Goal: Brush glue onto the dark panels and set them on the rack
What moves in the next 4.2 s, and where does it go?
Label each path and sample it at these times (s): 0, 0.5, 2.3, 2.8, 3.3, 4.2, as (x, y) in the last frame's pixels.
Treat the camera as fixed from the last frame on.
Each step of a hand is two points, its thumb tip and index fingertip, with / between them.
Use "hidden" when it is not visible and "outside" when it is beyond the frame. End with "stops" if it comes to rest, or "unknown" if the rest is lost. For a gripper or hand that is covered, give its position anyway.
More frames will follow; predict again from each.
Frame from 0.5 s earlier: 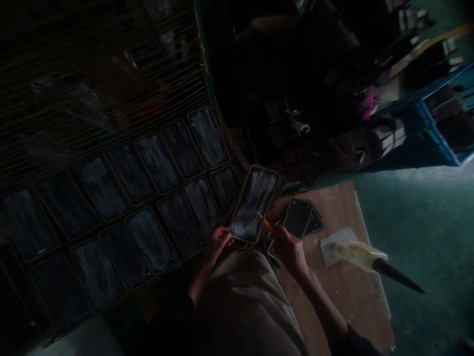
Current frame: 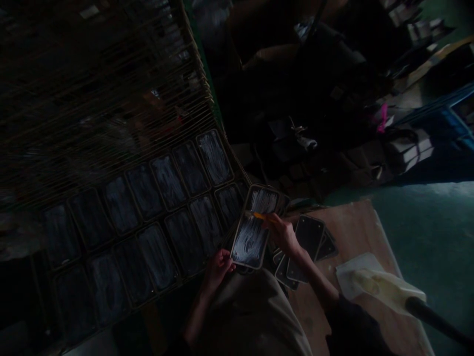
orange-handled glue brush: (258, 216) (263, 211) hidden hidden (267, 232) (262, 228)
dark rectangular panel: (254, 226) (255, 227) hidden (19, 244) hidden hidden
right hand: (268, 221)/(263, 216) (275, 217)/(271, 210) unknown

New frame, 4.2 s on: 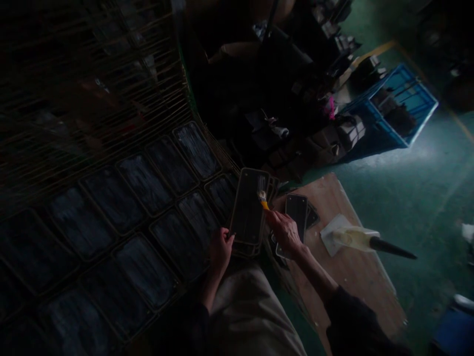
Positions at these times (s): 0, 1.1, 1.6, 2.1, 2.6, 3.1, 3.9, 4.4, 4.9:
orange-handled glue brush: (265, 205) (256, 184) (246, 216) (264, 180) (256, 231) (262, 239) (258, 214) (250, 205) (271, 178)
right hand: (269, 220)/(264, 212) (265, 195)/(260, 188) (257, 227)/(249, 222) (272, 193)/(266, 187) (265, 246)/(258, 241) (271, 253)/(265, 247) (268, 219)/(263, 215) (264, 212)/(260, 206) (280, 189)/(277, 182)

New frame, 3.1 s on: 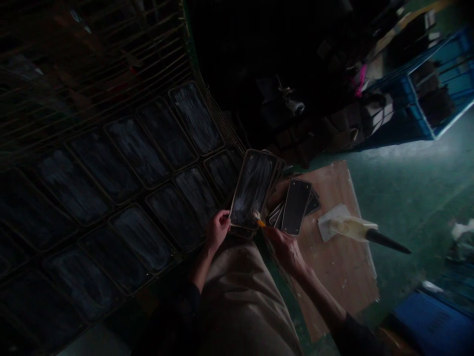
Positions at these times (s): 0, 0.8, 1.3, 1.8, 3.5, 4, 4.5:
orange-handled glue brush: (261, 222) (259, 197) (252, 187) (280, 159) hidden hidden (280, 191)
dark rectangular panel: (253, 190) (252, 191) (252, 193) (251, 194) (64, 197) (42, 205) (13, 217)
left hand: (230, 219)/(230, 214) (231, 220)/(231, 214) (232, 219)/(233, 213) (233, 218)/(233, 212) outside unknown
right hand: (269, 237)/(263, 231) (270, 203)/(265, 198) (267, 196)/(262, 189) (288, 172)/(285, 164) unknown

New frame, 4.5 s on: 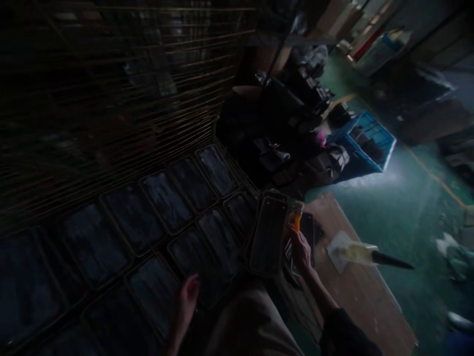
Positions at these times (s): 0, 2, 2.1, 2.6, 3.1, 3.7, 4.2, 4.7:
orange-handled glue brush: (297, 222) (365, 263) (368, 266) (338, 230) (294, 216) (278, 259) (280, 205) (275, 264)
left hand: (216, 278)/(213, 273) (271, 266)/(255, 268) (272, 265)/(257, 268) (268, 264)/(260, 267) (263, 263)/(257, 265) (259, 261)/(254, 263) stops
right hand: (293, 238)/(288, 228) (378, 264)/(370, 265) (381, 267)/(374, 270) (354, 240)/(346, 233) (301, 230)/(295, 224) (288, 263)/(280, 259) (286, 216)/(280, 212) (287, 276)/(280, 273)

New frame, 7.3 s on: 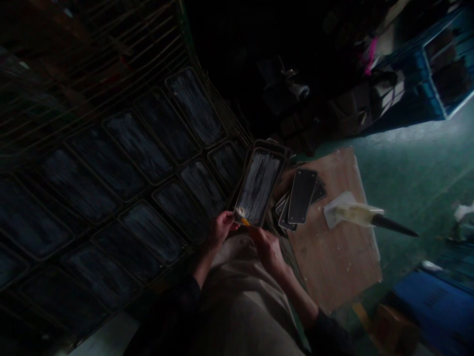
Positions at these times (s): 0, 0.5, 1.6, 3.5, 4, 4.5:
orange-handled glue brush: (245, 222) (277, 207) (287, 180) hidden hidden (281, 180)
dark rectangular panel: (258, 186) (257, 190) (261, 191) (51, 188) (65, 191) (65, 191)
left hand: (237, 216)/(234, 216) (238, 217)/(235, 216) (244, 221)/(242, 213) (8, 231)/(5, 224) (40, 227)/(44, 229) unknown
right hand: (252, 236)/(247, 229) (285, 221)/(281, 212) (297, 196)/(293, 186) unknown

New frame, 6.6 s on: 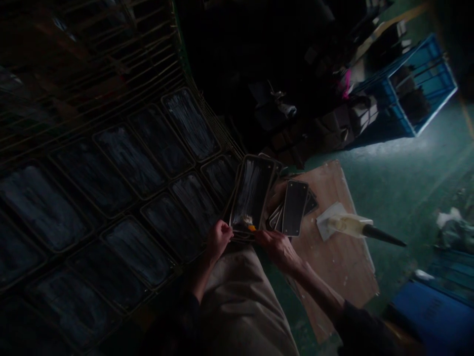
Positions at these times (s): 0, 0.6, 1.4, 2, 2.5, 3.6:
orange-handled glue brush: (253, 228) (276, 166) (263, 212) (264, 211) (269, 171) (260, 239)
left hand: (233, 227)/(229, 230) (234, 226)/(234, 222) stops
right hand: (261, 238)/(255, 235) (284, 181)/(279, 174) (269, 227)/(263, 222) (275, 218)/(270, 212) (273, 186)/(267, 179) (267, 254)/(262, 248)

